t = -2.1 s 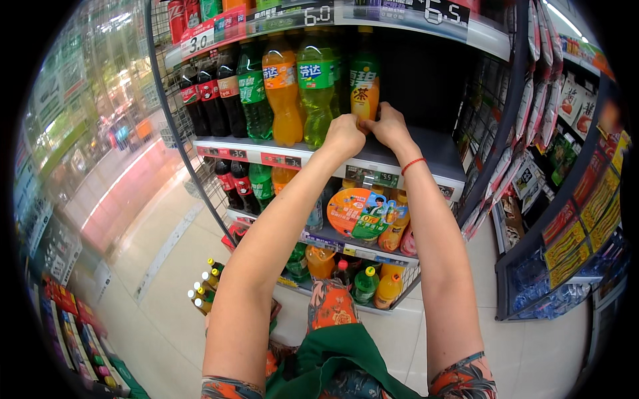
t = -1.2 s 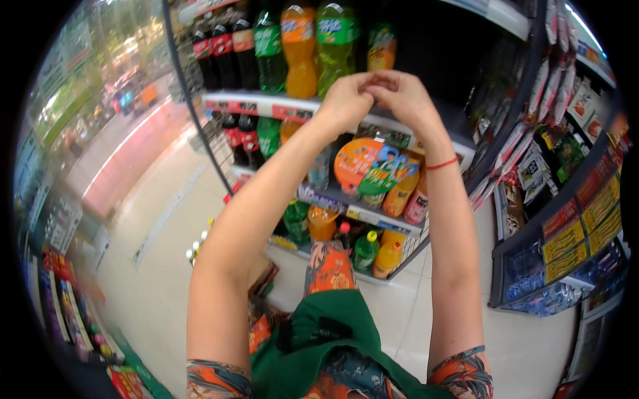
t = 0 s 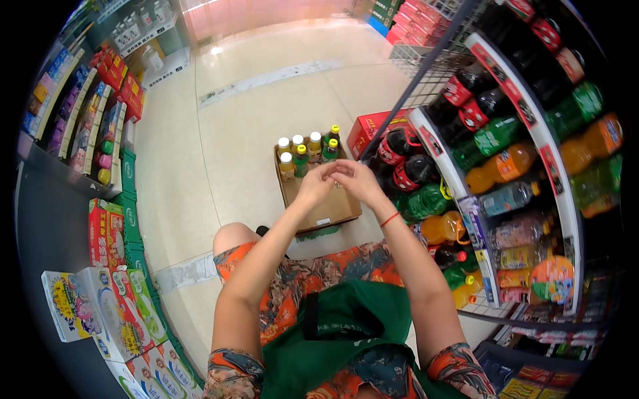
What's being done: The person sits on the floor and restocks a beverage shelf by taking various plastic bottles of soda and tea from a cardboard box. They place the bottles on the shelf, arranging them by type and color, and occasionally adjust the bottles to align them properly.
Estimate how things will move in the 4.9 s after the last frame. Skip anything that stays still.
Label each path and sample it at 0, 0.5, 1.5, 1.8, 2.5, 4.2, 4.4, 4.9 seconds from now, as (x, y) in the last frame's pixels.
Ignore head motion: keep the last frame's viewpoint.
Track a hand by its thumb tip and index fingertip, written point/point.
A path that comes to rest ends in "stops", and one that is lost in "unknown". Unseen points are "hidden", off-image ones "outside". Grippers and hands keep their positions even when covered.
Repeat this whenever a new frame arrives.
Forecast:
green and orange Sprite tea bottle with yellow cap: (301, 163) (301, 163) (314, 165) (327, 168) (401, 188) (595, 254) (603, 249) (610, 227)
left hand: (330, 181)/(337, 163) (301, 176)/(299, 163) (302, 179)/(303, 162) (318, 181)/(316, 162) (397, 208)/(398, 172) (586, 267)/(594, 230) (596, 261)/(602, 224) (606, 236)/(609, 204)
right hand: (333, 175)/(334, 165) (309, 174)/(317, 165) (306, 169)/(318, 158) (320, 172)/(331, 162) (402, 198)/(420, 183) (576, 277)/(591, 260) (587, 271)/(600, 252) (598, 245)/(607, 229)

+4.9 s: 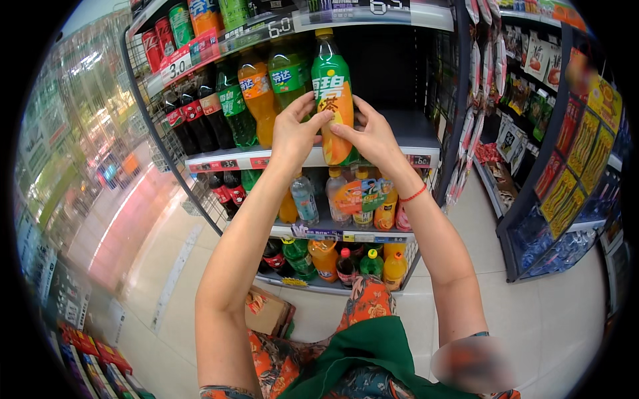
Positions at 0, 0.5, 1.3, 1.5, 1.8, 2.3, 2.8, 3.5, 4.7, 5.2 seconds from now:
green and orange Sprite tea bottle with yellow cap: (332, 98) (334, 90) (334, 85) (331, 85) (331, 84) (333, 83) (333, 80) (335, 77) (335, 80) (333, 82)
left hand: (329, 110)/(314, 94) (325, 99)/(313, 80) (331, 109)/(316, 87) (334, 113)/(316, 92) (335, 114)/(316, 98) (338, 115)/(321, 108) (343, 116)/(325, 106) (347, 116)/(334, 108) (345, 111)/(326, 103) (350, 119)/(332, 107)
right hand: (333, 126)/(342, 99) (332, 111)/(342, 89) (333, 107)/(347, 84) (333, 110)/(347, 83) (333, 116)/(342, 93) (335, 120)/(340, 105) (334, 121)/(340, 98) (340, 121)/(342, 95) (343, 116)/(352, 98) (343, 120)/(355, 94)

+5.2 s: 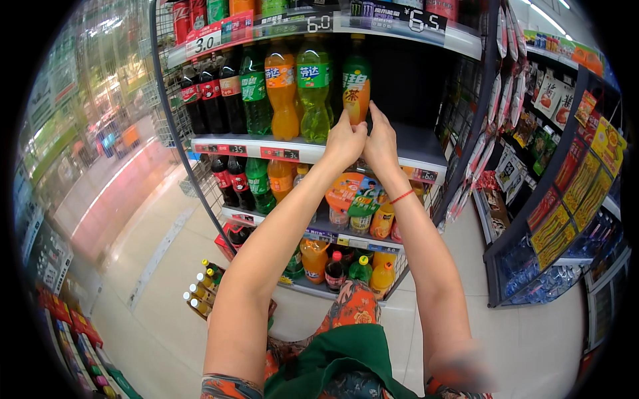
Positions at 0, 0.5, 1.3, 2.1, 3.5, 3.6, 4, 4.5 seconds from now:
green and orange Sprite tea bottle with yellow cap: (215, 276) (215, 276) (215, 276) (215, 276) (219, 279) (220, 279) (226, 282) (228, 278)
left hand: (368, 125)/(350, 111) (338, 169)/(320, 151) (233, 249)/(223, 236) (226, 287)/(224, 284) (226, 288)/(217, 280) (228, 289)/(219, 280) (237, 292)/(224, 280) (241, 286)/(224, 269)
right hand: (360, 124)/(375, 102) (325, 173)/(338, 142) (231, 253)/(229, 227) unknown

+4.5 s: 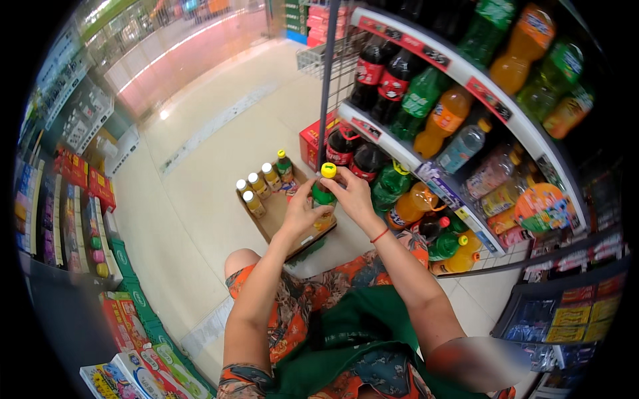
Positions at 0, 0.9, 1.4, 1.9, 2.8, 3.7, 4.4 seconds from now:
green and orange Sprite tea bottle with yellow cap: (324, 197) (481, 212) (561, 206) (585, 162) (587, 118) (578, 102) (581, 107)
left hand: (331, 209)/(316, 178) (479, 220)/(466, 163) (556, 212)/(546, 155) (582, 178)/(563, 129) (591, 122)/(575, 100) (582, 109)/(568, 77) (583, 119)/(567, 81)
right hand: (326, 181)/(330, 172) (453, 237)/(485, 199) (529, 227)/(556, 195) (572, 179)/(577, 160) (584, 127)/(587, 114) (571, 111)/(579, 101) (570, 118)/(583, 108)

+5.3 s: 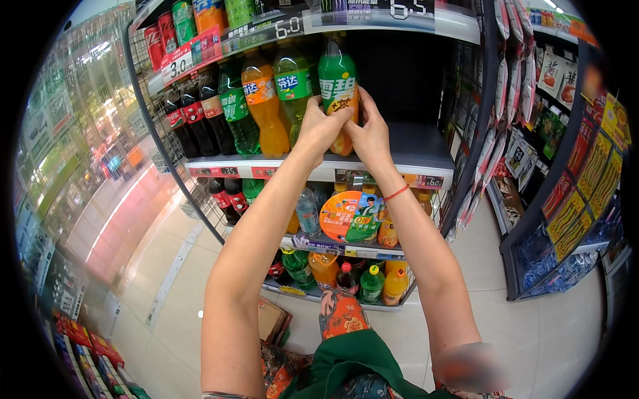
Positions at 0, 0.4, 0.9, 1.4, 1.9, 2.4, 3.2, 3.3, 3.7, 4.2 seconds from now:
left hand: (350, 109)/(327, 100) (352, 112)/(326, 103) (350, 127)/(329, 118) (349, 127)/(329, 120) (345, 145)/(326, 126) (318, 180)/(305, 160) (229, 285)/(220, 274) (225, 290)/(215, 281) (230, 294)/(224, 293) (229, 290)/(223, 289)
right hand: (341, 117)/(357, 86) (340, 120)/(358, 89) (346, 132)/(361, 97) (344, 135)/(363, 106) (345, 151)/(364, 124) (315, 188)/(313, 155) (227, 290)/(218, 273) (225, 296)/(217, 280) (229, 296)/(224, 287) (231, 292)/(230, 281)

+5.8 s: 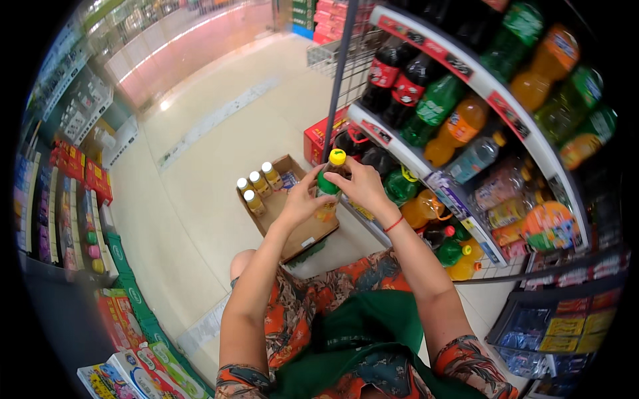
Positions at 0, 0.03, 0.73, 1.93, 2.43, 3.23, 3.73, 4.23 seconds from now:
green and orange Sprite tea bottle with yellow cap: (330, 183) (333, 183) (487, 206) (603, 203) (609, 182) (606, 158) (601, 154) (598, 147)
left hand: (334, 200)/(324, 164) (337, 200)/(326, 163) (486, 221)/(477, 157) (597, 210)/(592, 170) (601, 190)/(598, 152) (593, 173)/(598, 136) (585, 174)/(590, 135) (572, 174)/(572, 137)
right hand: (329, 176)/(340, 166) (333, 176)/(343, 165) (463, 243)/(495, 196) (592, 220)/(599, 197) (604, 194)/(606, 175) (599, 165)/(605, 154) (590, 162)/(601, 152) (580, 170)/(588, 161)

